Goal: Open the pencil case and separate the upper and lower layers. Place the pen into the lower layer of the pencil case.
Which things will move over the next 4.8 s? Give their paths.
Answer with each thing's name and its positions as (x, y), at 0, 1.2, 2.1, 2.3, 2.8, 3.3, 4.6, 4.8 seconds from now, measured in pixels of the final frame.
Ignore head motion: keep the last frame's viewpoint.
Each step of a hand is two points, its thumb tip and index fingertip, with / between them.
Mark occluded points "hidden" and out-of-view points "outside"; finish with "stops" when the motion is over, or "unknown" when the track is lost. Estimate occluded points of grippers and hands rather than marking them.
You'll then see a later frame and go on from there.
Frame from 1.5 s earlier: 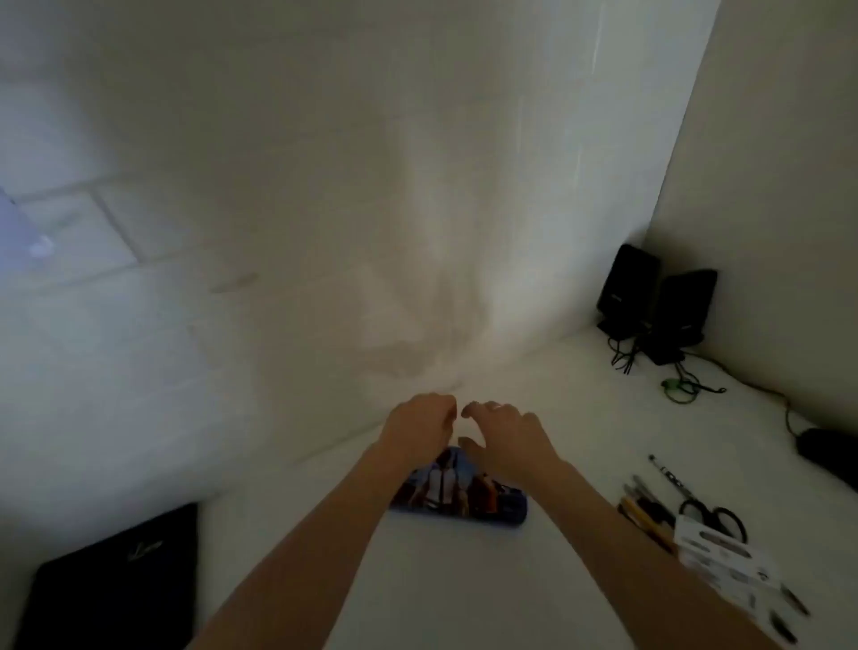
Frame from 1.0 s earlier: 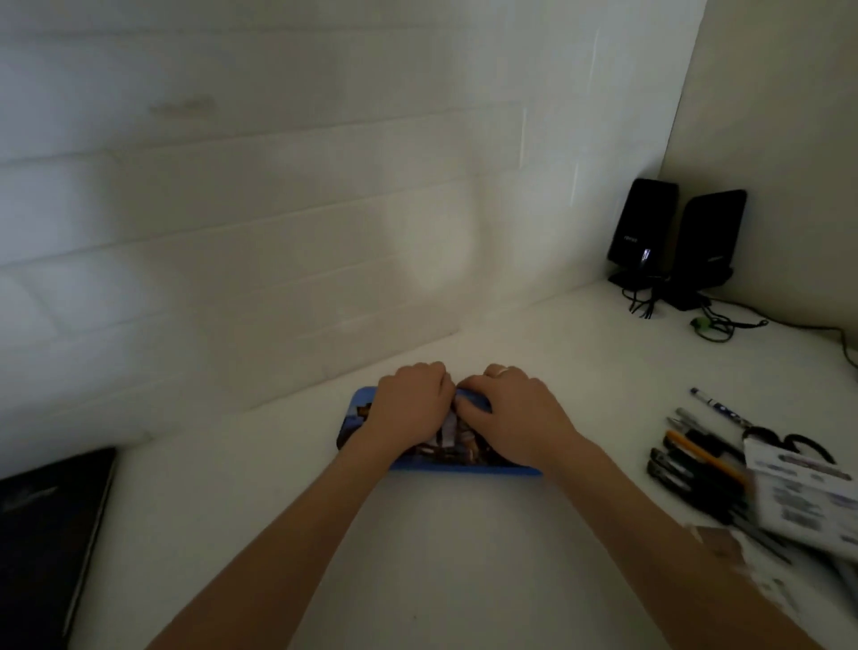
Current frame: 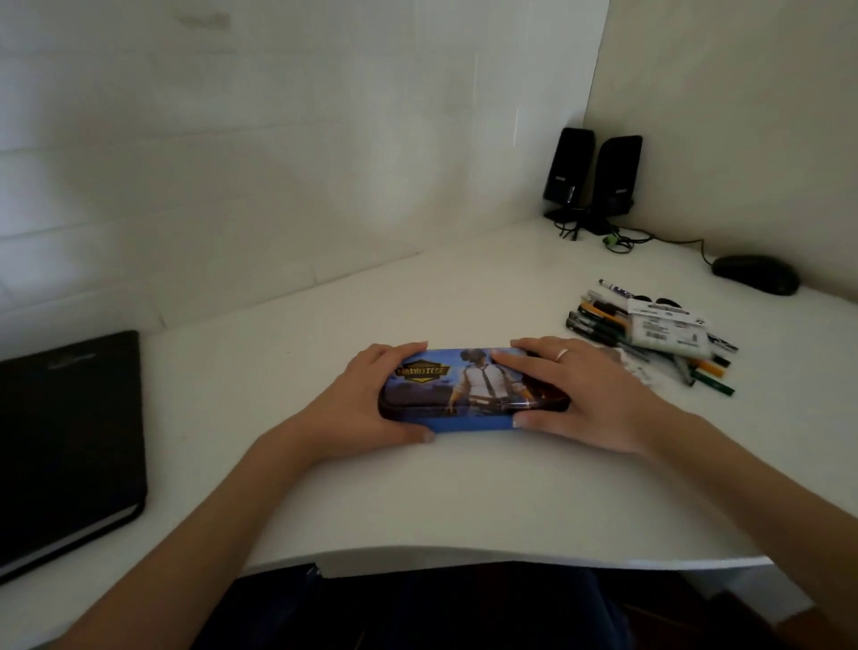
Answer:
blue hinged pencil case: (473, 389) (474, 341) (462, 289) (466, 295) (465, 282) (465, 285) stops
blue inner tray: hidden (479, 372) (515, 410) stops
white blade packet: (668, 328) (668, 328) (668, 328) (668, 328) (657, 323) (648, 314) (682, 284) (692, 274)
black-handled scissors: (658, 303) (658, 303) (658, 303) (658, 303) hidden hidden (631, 301) (639, 302)
left hand: (433, 436)/(428, 343) (432, 421)/(388, 302) (451, 341)/(393, 277) (432, 332)/(402, 284) (450, 335)/(441, 292) (427, 329)/(441, 315) (404, 331)/(431, 330) (402, 334)/(431, 332)
right hand: (514, 416)/(492, 348) (495, 399)/(475, 383) (530, 444)/(513, 443) (534, 431)/(521, 428) (625, 339)/(657, 301) (624, 334)/(648, 298) (644, 324)/(652, 320) (662, 321)/(662, 326)

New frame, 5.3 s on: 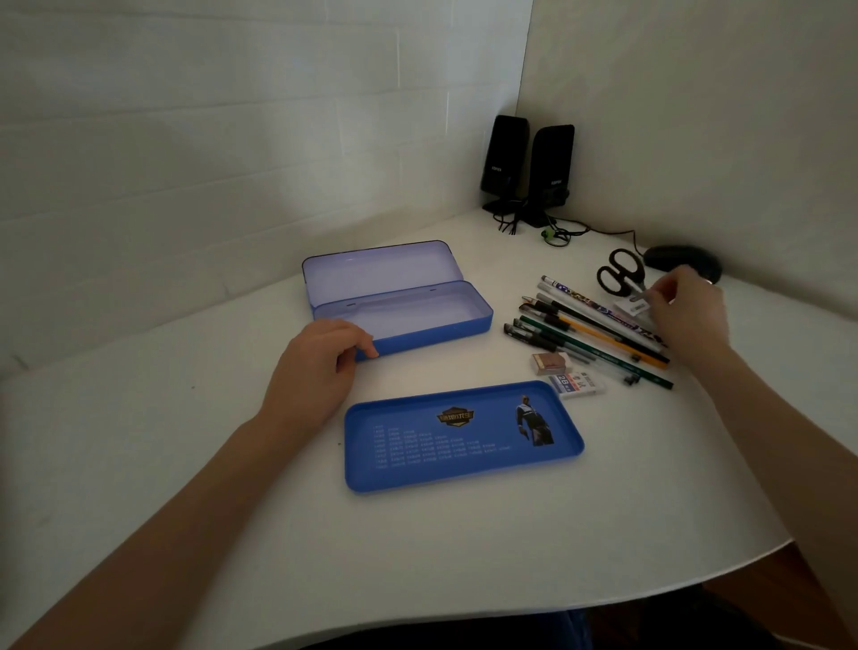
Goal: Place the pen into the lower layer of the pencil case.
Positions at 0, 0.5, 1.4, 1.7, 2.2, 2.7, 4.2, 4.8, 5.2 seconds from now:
black-handled scissors: (633, 281) (603, 295) stops
colourful patterned pencil: (594, 304) (590, 308) (587, 302) (458, 378) (439, 404) (453, 392) (441, 385) stops
white pencil: (599, 315) (599, 315) (599, 315) (599, 315) (599, 315) (599, 315) (431, 396) (443, 393) (441, 393)
left hand: (336, 353)/(366, 353) (348, 354)/(372, 356) (396, 396)/(408, 396) (399, 381)/(406, 383) (404, 417)/(413, 395) (396, 402)/(410, 391) (397, 381)/(411, 376) (400, 406)/(417, 382) (399, 405)/(418, 383)
right hand: (653, 289)/(657, 290) (609, 301)/(607, 301) (593, 307)/(598, 308) (498, 377)/(485, 375) (461, 399)/(468, 399) (612, 308)/(602, 303) (472, 389)/(457, 386) (570, 308)/(564, 303) (612, 329)/(609, 331)

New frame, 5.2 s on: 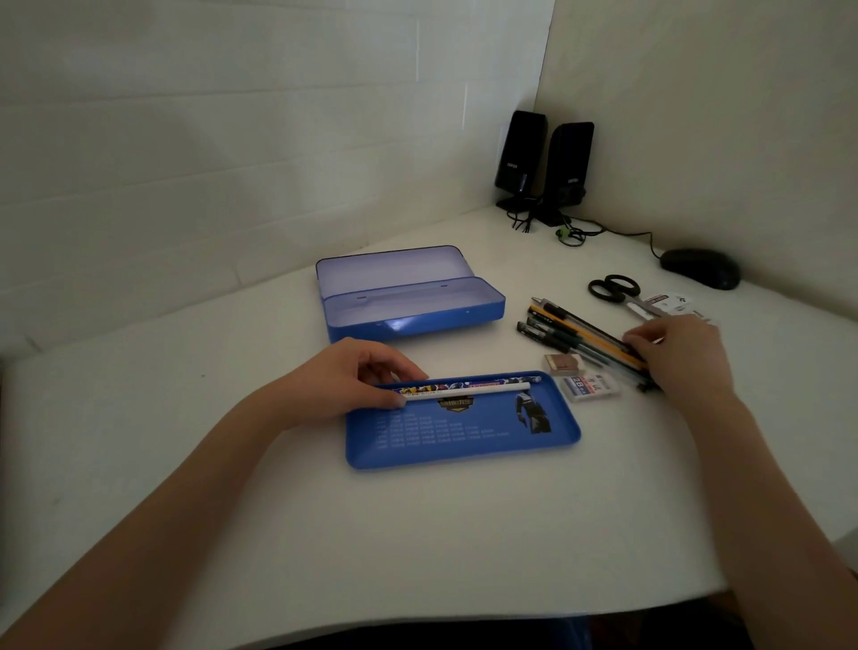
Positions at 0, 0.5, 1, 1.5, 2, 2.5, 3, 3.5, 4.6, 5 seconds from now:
black pencil: (593, 331) (600, 333) (456, 403) (450, 397) stops
orange pencil: (594, 340) (594, 340) (594, 340) (594, 340) (594, 340) (591, 336) (546, 323) (446, 402) (458, 401) (444, 402)
right hand: (627, 332)/(623, 333) (627, 338)/(620, 336) (496, 396)/(489, 392) (460, 397)/(465, 394) (612, 329)/(608, 324) (608, 342)/(606, 336) (555, 334)/(550, 325) (481, 411)/(473, 401) (588, 338)/(590, 339) (591, 340)/(591, 339)

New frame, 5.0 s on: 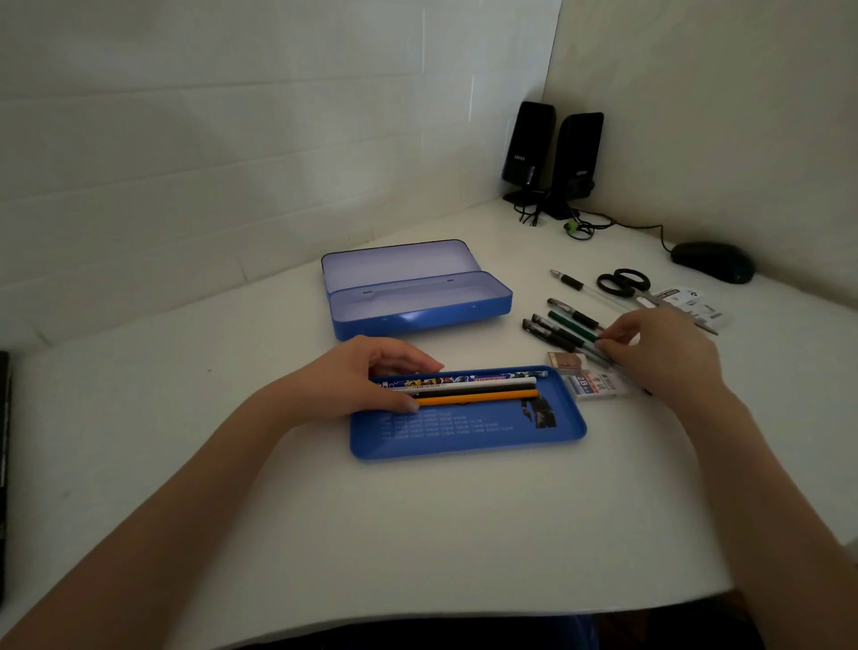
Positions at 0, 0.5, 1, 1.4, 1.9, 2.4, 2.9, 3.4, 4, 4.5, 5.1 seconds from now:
green pencil: (599, 342) (527, 340) (460, 402) (442, 410) (452, 405) (461, 403) stops
clear pen with black grip: (583, 319) (583, 319) (583, 319) (583, 319) (583, 319) (601, 328) (582, 321) (449, 416) (450, 417) (448, 422) (447, 413)
clear pen with black grip: (595, 293) (595, 293) (595, 293) (595, 293) (595, 293) (595, 293) (595, 293) (595, 293) (595, 293) (583, 295) (532, 321)
left hand: (420, 407)/(441, 370) (416, 409)/(437, 367) (400, 404)/(438, 368) (410, 402)/(440, 371) (411, 406)/(439, 374) (411, 406)/(440, 373) (411, 406)/(440, 372) (408, 405)/(438, 372) (409, 405)/(442, 372) (417, 419)/(445, 369) (413, 422)/(445, 371)
right hand: (599, 335)/(600, 334) (524, 342)/(512, 335) (475, 400)/(456, 393) (438, 419)/(432, 409) (469, 406)/(464, 391) (602, 324)/(601, 313) (580, 320)/(571, 313) (460, 422)/(445, 408) (550, 308)/(547, 300) (593, 314)/(595, 296) (561, 333)/(555, 338)

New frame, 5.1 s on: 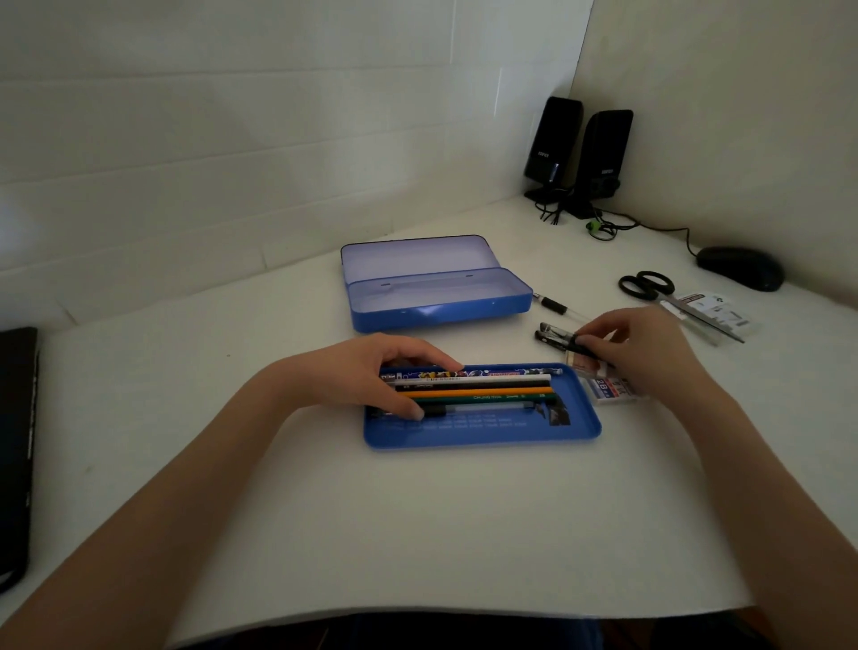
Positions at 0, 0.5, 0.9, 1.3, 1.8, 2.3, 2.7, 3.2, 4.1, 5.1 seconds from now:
clear pen with black cap: (593, 351) (480, 414) (451, 418) (453, 417) (447, 412) stops
clear pen with black cap: (572, 350) (572, 350) (572, 350) (585, 352) (595, 354) (604, 356) (581, 335) (453, 433) (468, 438) (449, 428)
clear pen with black grip: (581, 319) (581, 319) (581, 319) (581, 319) (581, 319) (581, 319) (581, 319) (581, 319) (583, 326) (466, 427)
left hand: (428, 416)/(463, 366) (426, 415)/(462, 364) (424, 409)/(456, 367) (424, 418)/(461, 367) (424, 417)/(461, 366) (423, 417)/(460, 366) (424, 417)/(459, 367) (424, 415)/(460, 364) (420, 441)/(468, 372) (422, 423)/(465, 367)
right hand: (581, 334)/(574, 339) (469, 424)/(455, 414) (418, 429)/(421, 415) (522, 323)/(523, 325) (594, 345)/(586, 347) (599, 352)/(596, 352) (567, 337)/(563, 331) (453, 438)/(444, 424) (593, 326)/(590, 319) (504, 436)/(479, 426)

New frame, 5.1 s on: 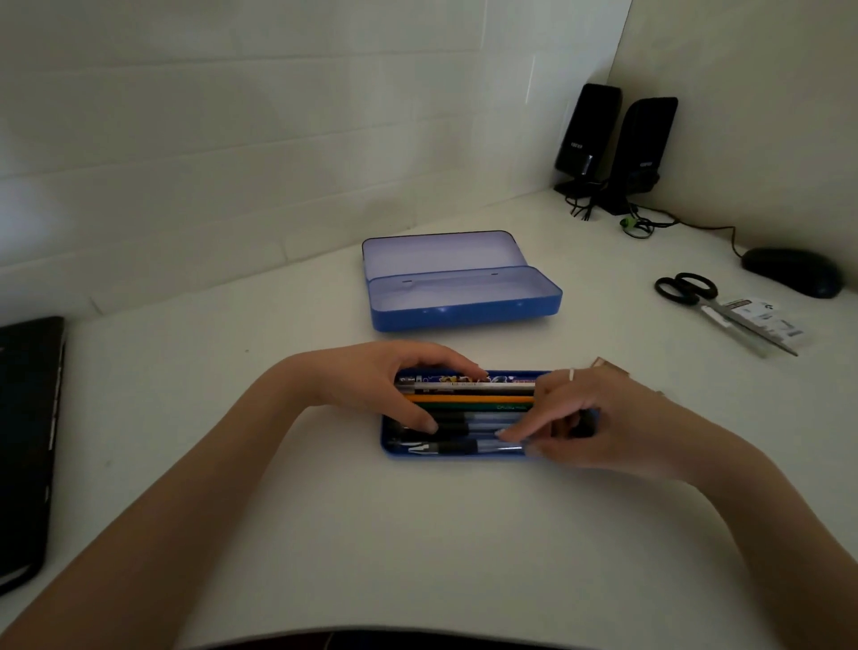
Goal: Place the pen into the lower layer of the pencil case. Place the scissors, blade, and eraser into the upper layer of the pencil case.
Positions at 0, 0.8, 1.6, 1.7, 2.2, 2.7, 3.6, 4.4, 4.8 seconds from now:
blue hinged pencil case: (460, 279) (460, 279) (460, 279) (460, 279) (460, 279) (460, 279) (438, 218) (490, 329) (484, 337)
blue inner tray: (503, 415) (502, 415) (504, 417) (503, 417) (500, 414) (503, 417) (513, 333) (600, 299) (600, 299)
clear pen with black cap: (469, 437) hidden (489, 444) (488, 443) (464, 434) (462, 435) (462, 435) hidden hidden
clear pen with black grip: (491, 446) (498, 438) (534, 419) (524, 415) (466, 449) (467, 450) (487, 352) hidden hidden
left hand: (441, 430)/(488, 373) (419, 446)/(486, 384) (411, 438)/(482, 386) (410, 439)/(482, 385) (410, 435)/(486, 384) (441, 407)/(476, 367) (392, 293)/(381, 265) (424, 390)/(441, 369) (395, 342)/(400, 267)
right hand: (529, 448)/(502, 438) (541, 448)/(515, 433) (554, 404)/(536, 403) (545, 403)/(533, 398) (489, 456)/(483, 455) (489, 459)/(473, 447) (511, 354)/(534, 358) (577, 315)/(568, 309) (702, 288)/(693, 276)

